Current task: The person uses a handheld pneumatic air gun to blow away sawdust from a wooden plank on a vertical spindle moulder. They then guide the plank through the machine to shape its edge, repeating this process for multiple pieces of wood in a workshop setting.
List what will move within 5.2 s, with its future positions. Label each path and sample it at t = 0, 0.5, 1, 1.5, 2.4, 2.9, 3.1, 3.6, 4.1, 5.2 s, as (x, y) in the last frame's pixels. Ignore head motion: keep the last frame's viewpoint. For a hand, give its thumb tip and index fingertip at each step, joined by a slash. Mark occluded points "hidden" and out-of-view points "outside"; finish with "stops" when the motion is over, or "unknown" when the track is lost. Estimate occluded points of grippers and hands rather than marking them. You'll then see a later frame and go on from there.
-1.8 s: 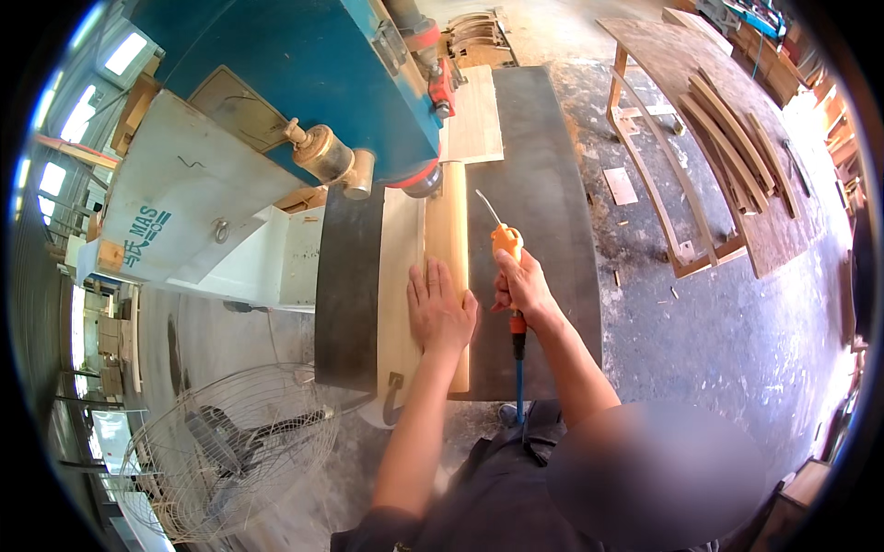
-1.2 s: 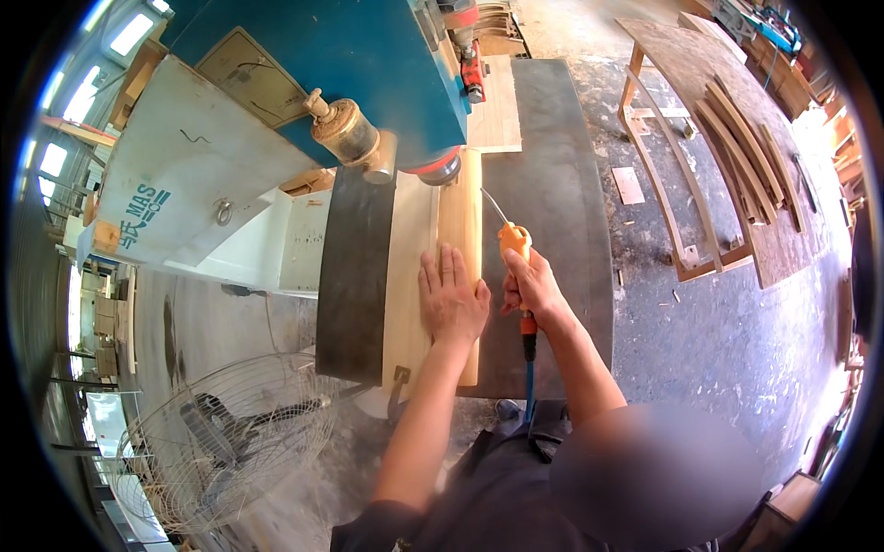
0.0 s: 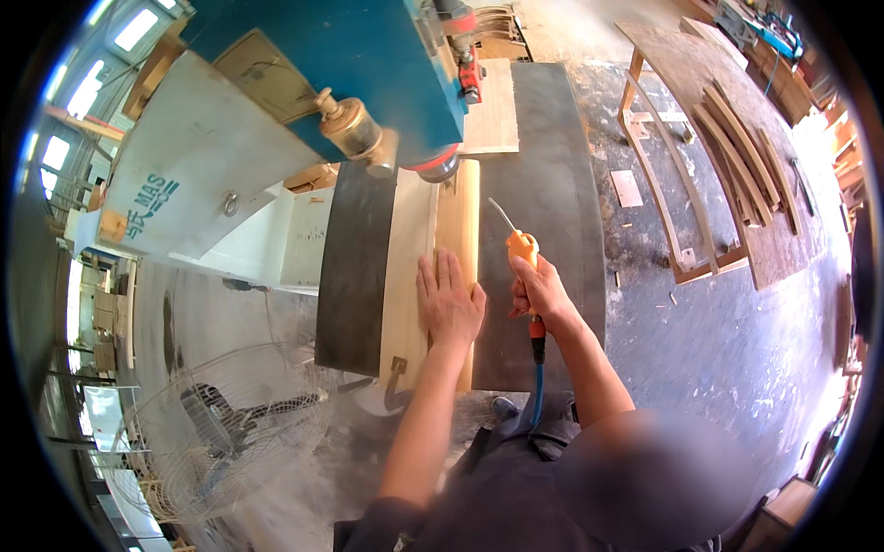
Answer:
orange air gun with blue hose: (522, 250) (522, 340) (724, 271) (791, 270) (789, 264) (788, 261) (788, 261) (788, 261) hidden hidden
wide curved wooden plank: (459, 262) (453, 312) (463, 291) (436, 315) (447, 306) (474, 317) (472, 319) (473, 320) (470, 323) (480, 301)
thin wooden strip: (435, 244) (427, 292) (439, 265) (420, 305) (427, 300) (443, 318) (441, 324) (556, 384) (568, 297) (503, 88)
left hand: (474, 286)/(449, 254) (476, 327)/(450, 297) (473, 315)/(456, 283) (458, 328)/(430, 309) (468, 319)/(437, 302) (464, 325)/(441, 310) (440, 333)/(426, 318) (540, 388)/(532, 381) (555, 295)/(547, 285) (501, 322)/(470, 316)
right hand: (513, 256)/(516, 268) (535, 323)/(538, 327) (705, 278)/(708, 258) (743, 225)/(747, 221) (780, 230)/(786, 224) (558, 270)/(541, 251) (515, 271)/(488, 254) (532, 234)/(512, 234) (526, 266)/(498, 250) (518, 93)/(516, 85)

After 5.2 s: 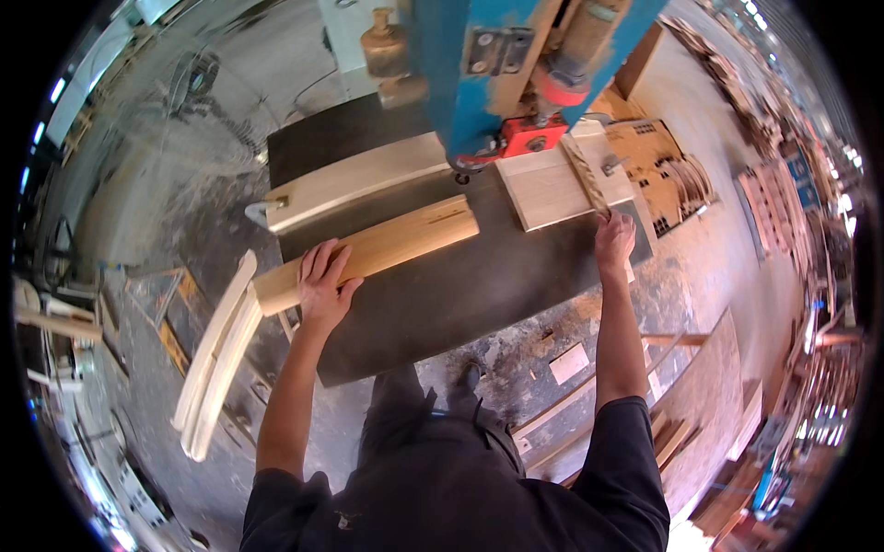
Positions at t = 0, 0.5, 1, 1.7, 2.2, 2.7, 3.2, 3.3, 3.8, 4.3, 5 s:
wide curved wooden plank: (366, 251) (379, 261) (388, 289) (388, 264) (402, 237) (398, 222) (396, 219) (395, 220) (395, 217) stops
left hand: (356, 279)/(347, 248) (362, 278)/(353, 253) (370, 314)/(375, 312) (385, 294)/(376, 256) (403, 258)/(393, 227) (400, 243)/(389, 212) (399, 239)/(388, 210) (398, 238)/(387, 209) (398, 236)/(386, 206) stops
right hand: (601, 216)/(610, 211) (507, 230)/(511, 210) (503, 267)/(503, 262) (502, 259)/(501, 240) (509, 224)/(511, 207) (501, 208)/(502, 193) (501, 204)/(499, 186) (500, 203)/(498, 185) stops

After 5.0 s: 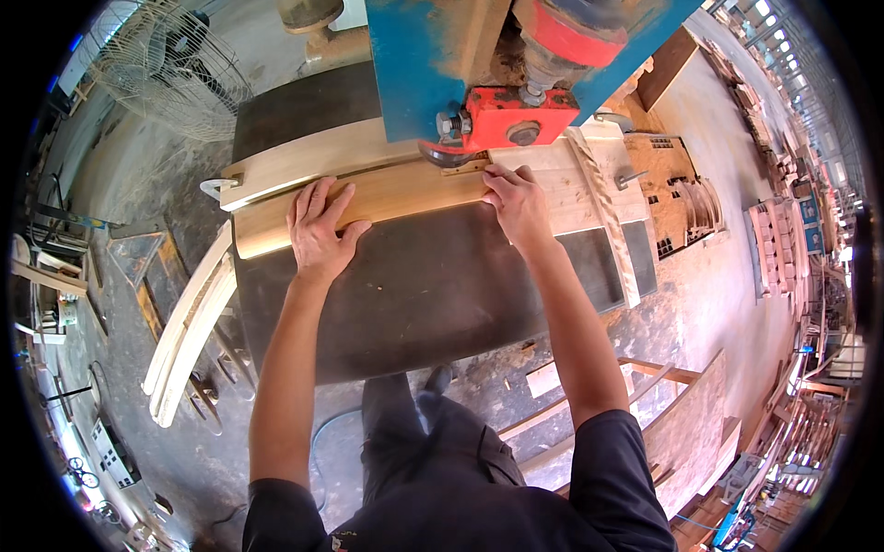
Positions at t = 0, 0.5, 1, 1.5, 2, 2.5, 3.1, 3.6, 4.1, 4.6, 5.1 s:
orange air gun with blue hose: hidden hidden outside outside outside outside (476, 358) (511, 431) (557, 524) (575, 551) hidden
wide curved wooden plank: (362, 199) (399, 253) (370, 230) (370, 246) (378, 271) (378, 271) (375, 269) (372, 265) (364, 233) (355, 239) (372, 237)
left hand: (363, 222)/(351, 188) (371, 276)/(363, 245) (352, 249)/(343, 216) (358, 273)/(355, 237) (450, 516)/(496, 501) (472, 510)/(494, 512) (363, 301)/(355, 261) (360, 296)/(353, 258) (342, 261)/(340, 232) (336, 274)/(332, 243) (370, 266)/(362, 231)
right hand: (486, 197)/(486, 179) (503, 273)/(500, 260) (559, 528)/(563, 526) outside outside (460, 514)/(490, 468) (482, 350)/(508, 332) (517, 410)/(530, 398) (532, 505)/(540, 503) (596, 529)/(596, 528) (528, 264)/(535, 240)

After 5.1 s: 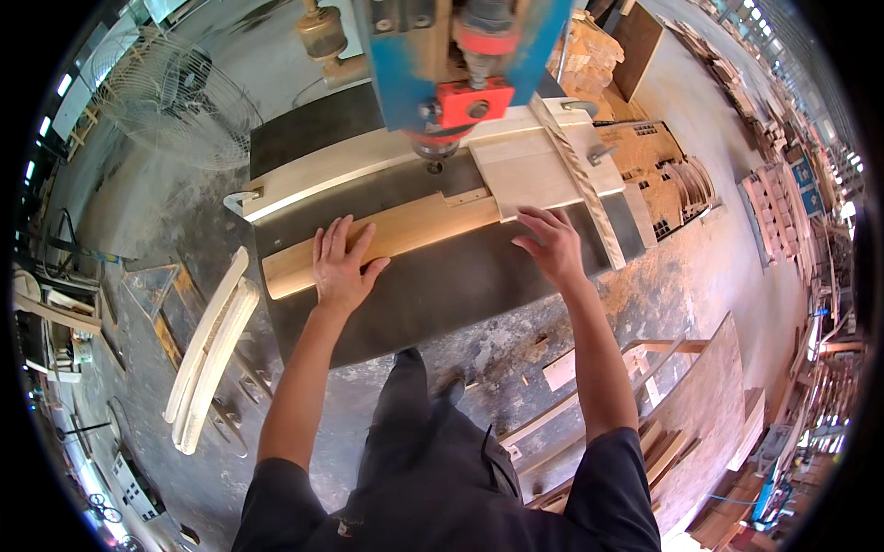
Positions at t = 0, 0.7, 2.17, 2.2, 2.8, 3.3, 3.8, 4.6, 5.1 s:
wide curved wooden plank: (381, 233) (374, 214) (368, 196) (367, 197) (367, 195) stops
left hand: (381, 257)/(372, 226) (379, 233)/(371, 203) (374, 213)/(367, 185) (374, 213)/(367, 185) (373, 211)/(366, 183) (300, 245)/(262, 223) (303, 244)/(267, 222) stops
right hand: (520, 240)/(523, 217) (480, 204)/(477, 184) (477, 180)/(473, 164) (477, 180)/(473, 164) (476, 180)/(473, 164) (472, 182)/(471, 167) (475, 186)/(473, 166) (477, 182)/(472, 165) (472, 178)/(472, 161)

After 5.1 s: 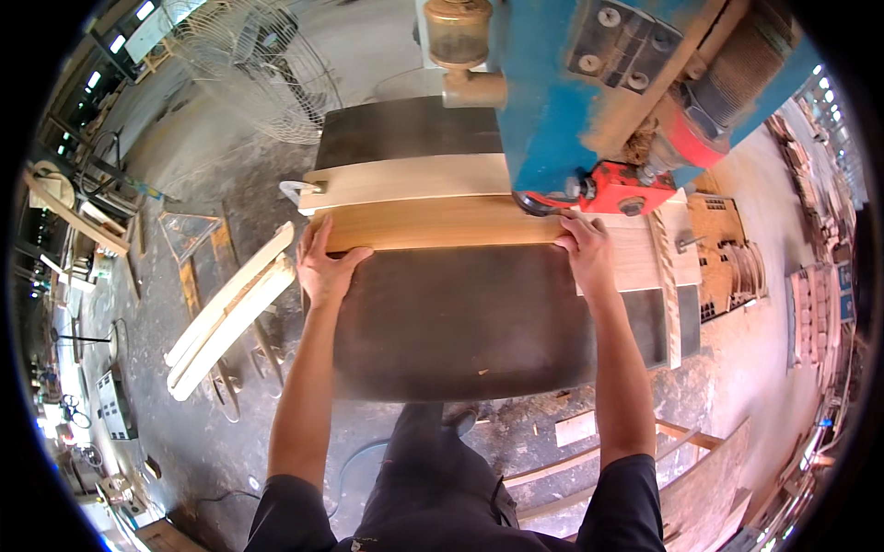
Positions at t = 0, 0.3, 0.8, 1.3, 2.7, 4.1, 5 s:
wide curved wooden plank: (434, 222) (438, 224) (437, 267) (433, 324) (424, 324) (440, 218) (440, 220)
left hand: (366, 254)/(330, 218) (371, 255)/(333, 218) (368, 293)/(329, 257) (447, 355)/(440, 310) (366, 343)/(324, 302) (366, 248)/(325, 215) (361, 244)/(336, 210)
right hand: (559, 236)/(564, 218) (564, 239)/(568, 223) (563, 282)/(569, 263) (552, 361)/(559, 346) (549, 341)/(551, 320) (554, 239)/(560, 217) (549, 240)/(549, 218)

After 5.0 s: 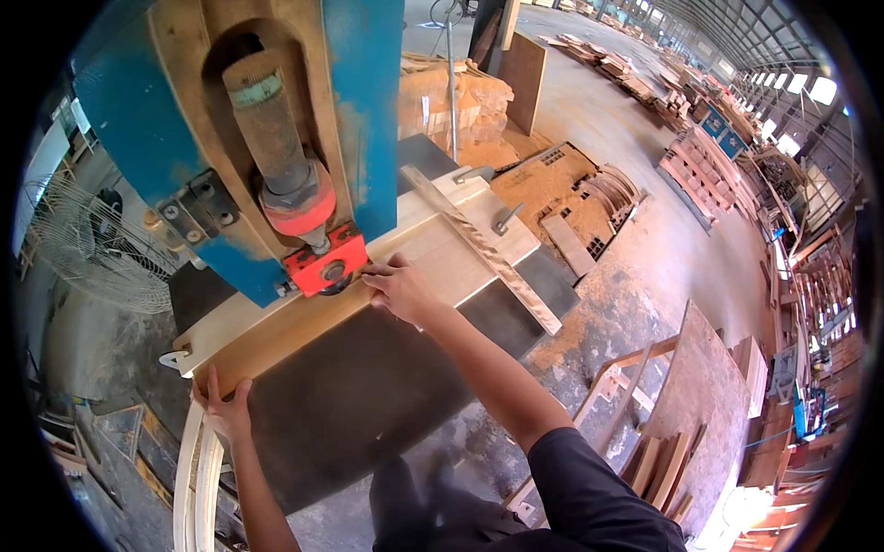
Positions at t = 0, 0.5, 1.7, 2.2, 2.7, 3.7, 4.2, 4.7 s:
wide curved wooden plank: (283, 333) (285, 333) (283, 339) (299, 367) (329, 425) (435, 527) (563, 523) outside
right hand: (375, 297)/(364, 279) (376, 296)/(368, 278) (378, 300)/(370, 280) (399, 325)/(390, 308) (427, 400)/(430, 373) (484, 538)/(522, 504) outside/(582, 527) outside

